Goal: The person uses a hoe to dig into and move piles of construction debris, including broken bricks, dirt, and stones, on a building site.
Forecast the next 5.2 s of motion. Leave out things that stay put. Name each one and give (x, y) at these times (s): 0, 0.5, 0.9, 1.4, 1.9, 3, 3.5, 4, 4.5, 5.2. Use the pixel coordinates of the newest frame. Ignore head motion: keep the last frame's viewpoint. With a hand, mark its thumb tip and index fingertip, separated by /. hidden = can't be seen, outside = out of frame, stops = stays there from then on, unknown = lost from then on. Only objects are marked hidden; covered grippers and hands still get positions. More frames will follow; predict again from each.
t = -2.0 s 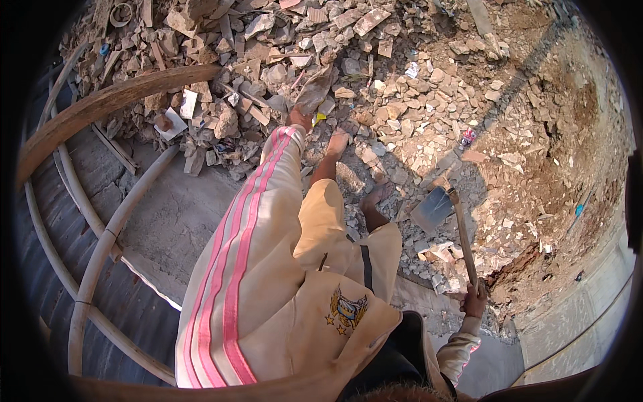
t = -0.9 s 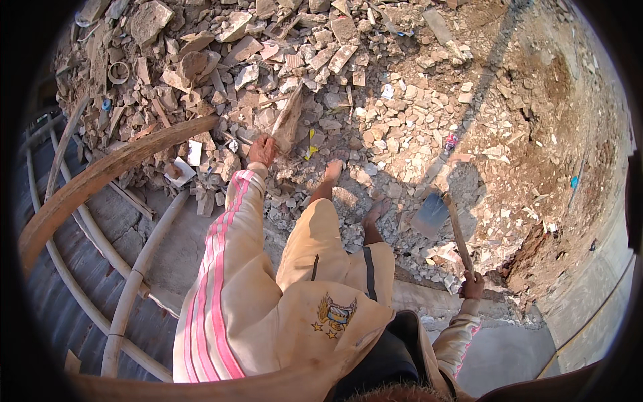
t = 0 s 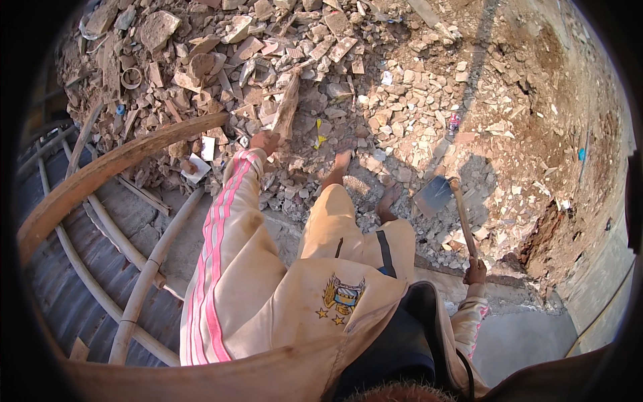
hoe with wooden handle: (462, 213) (459, 210) (460, 209) (455, 206) (453, 213) (441, 223) (457, 185) (425, 106) (422, 131) (419, 124)
dusty crumpled plastic sack: (285, 109) (272, 115) (278, 114) (287, 111) (289, 112) (287, 117) stops
left hand: (278, 135)/(271, 140) (238, 122)/(231, 123) (249, 112)/(238, 113) (278, 115)/(260, 110) (284, 115)/(264, 108) (368, 193)/(363, 187) (427, 254)/(425, 239) (384, 163)/(381, 159) (377, 193)/(374, 187) (374, 208)/(371, 206)
right hand: (472, 257)/(470, 263) (470, 266)/(468, 271) (478, 259)/(476, 265) (473, 259)/(470, 264) (464, 266)/(460, 272) (432, 239)/(431, 242) (446, 201)/(449, 200) (415, 107)/(426, 110) (424, 114)/(430, 114) (406, 124)/(414, 121)

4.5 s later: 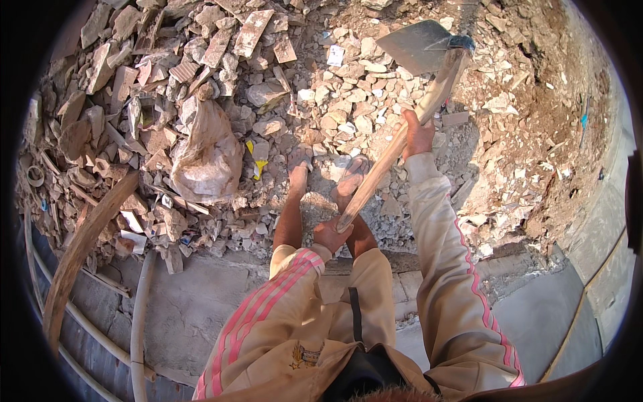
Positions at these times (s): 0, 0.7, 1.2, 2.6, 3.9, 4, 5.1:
hoe with wooden handle: (404, 133) (397, 121) (383, 116) (387, 127) (346, 176) (352, 175) (259, 246)
left hand: (350, 227)/(345, 218) (349, 245)/(345, 240) (351, 210)/(346, 207) (345, 215)/(341, 208) (344, 274)/(331, 264) (362, 278)/(346, 263) (148, 350)/(158, 339)
right hand: (406, 109)/(414, 106) (378, 128)/(390, 120) (381, 87)/(390, 85) (386, 102)/(395, 99) (344, 133)/(349, 135) (345, 132)/(348, 135) (382, 108)/(377, 116)

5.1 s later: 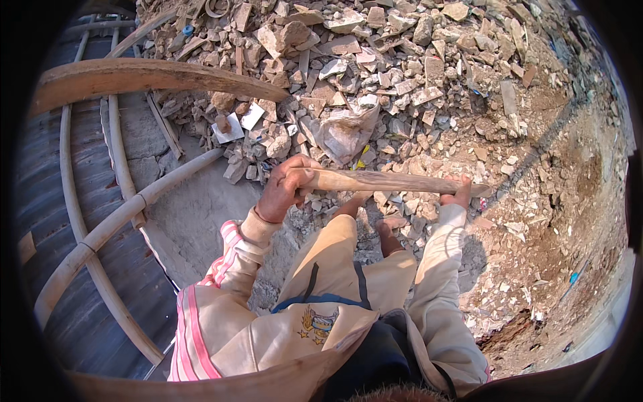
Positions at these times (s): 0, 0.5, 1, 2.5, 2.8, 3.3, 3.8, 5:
hoe with wooden handle: (402, 182) (372, 175) (459, 199) (432, 179) (434, 193) (435, 193) (429, 190) (434, 228)
left hand: (307, 168)/(317, 171) (254, 186)/(262, 192) (390, 231)/(389, 226) (382, 222)/(378, 222) (373, 264)/(369, 261) (372, 253)/(368, 249) (383, 240)/(378, 237) (421, 299)/(410, 277)
right hand: (465, 175)/(460, 178) (422, 159)/(421, 160) (479, 186)/(483, 188) (442, 164)/(448, 168) (422, 193)/(429, 193) (425, 190)/(432, 189) (436, 172)/(443, 173) (431, 200)/(429, 203)

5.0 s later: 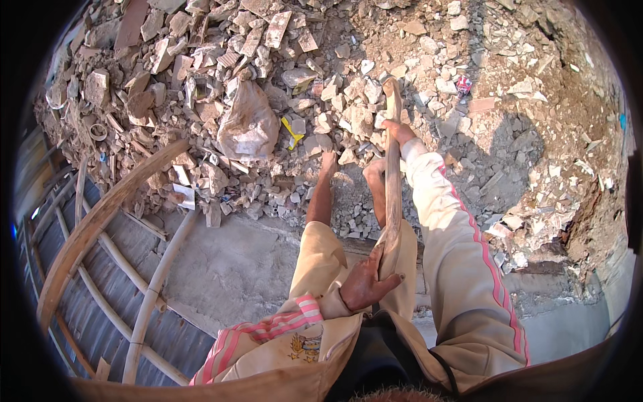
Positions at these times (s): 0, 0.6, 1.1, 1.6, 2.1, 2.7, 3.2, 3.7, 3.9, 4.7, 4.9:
hoe with wooden handle: (393, 161) (412, 178) (163, 204) (422, 191) (491, 157) (472, 163) (454, 174) (440, 163) (439, 161) (394, 180) (403, 182)
left hand: (400, 277)/(382, 247) (297, 232)/(313, 202) (104, 295)/(111, 291) (321, 280)/(324, 255) (418, 187)/(418, 172) (371, 214)/(369, 206) (360, 224)/(358, 217) (373, 211)/(373, 203) (371, 211)/(369, 196) (349, 257)/(347, 230) (357, 261)/(359, 226)
right hand: (382, 124)/(384, 129) (478, 125)/(474, 131) (171, 173)/(182, 168) (465, 143)/(464, 146) (529, 135)/(534, 142) (473, 149)/(476, 150) (457, 163)/(457, 163) (462, 140)/(469, 145) (467, 131)/(470, 139) (413, 146)/(410, 148) (423, 143)/(423, 146)

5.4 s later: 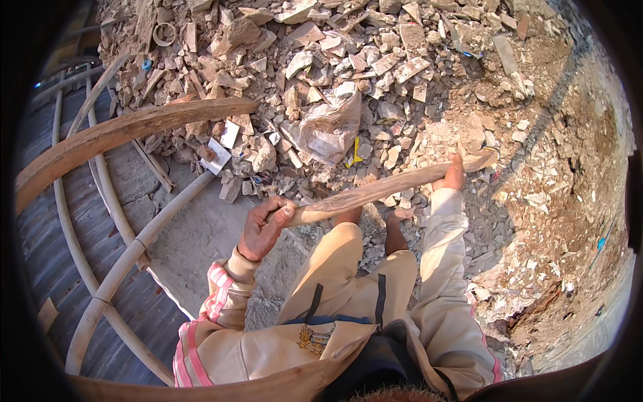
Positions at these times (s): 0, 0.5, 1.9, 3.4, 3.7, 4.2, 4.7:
hoe with wooden handle: (402, 181) (282, 148) (453, 231) (449, 215) (462, 227) (454, 219) (432, 209)
left hand: (287, 209)/(293, 212) (168, 238)/(183, 247) (372, 261)/(371, 252) (376, 262)/(372, 253) (386, 259)/(387, 249) (399, 248)/(399, 241) (381, 266)/(378, 262)
right hand: (449, 149)/(448, 151) (312, 115)/(317, 113) (460, 222)/(464, 224) (459, 201)/(462, 203) (478, 214)/(479, 216) (477, 202)/(475, 205) (446, 184)/(449, 186)

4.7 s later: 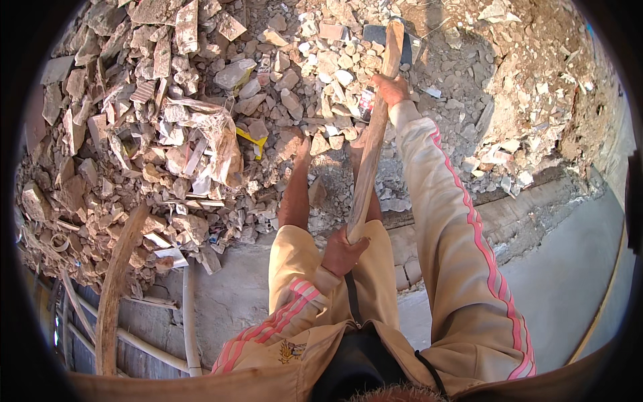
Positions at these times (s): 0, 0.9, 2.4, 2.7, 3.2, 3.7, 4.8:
hoe with wooden handle: (377, 126) (402, 97) (443, 163) (407, 149) (124, 325) (315, 206) (381, 101)
left hand: (366, 242)/(363, 235) (371, 197)/(361, 185) (456, 317)/(446, 265) (320, 337)/(317, 277) outside (251, 311)/(254, 296) (376, 207)/(358, 200)
right hand: (372, 79)/(379, 78) (407, 53)/(414, 54) (425, 87)/(423, 91) (452, 67)/(450, 71) (102, 312)/(105, 301) (347, 98)/(348, 98) (376, 56)/(376, 59)

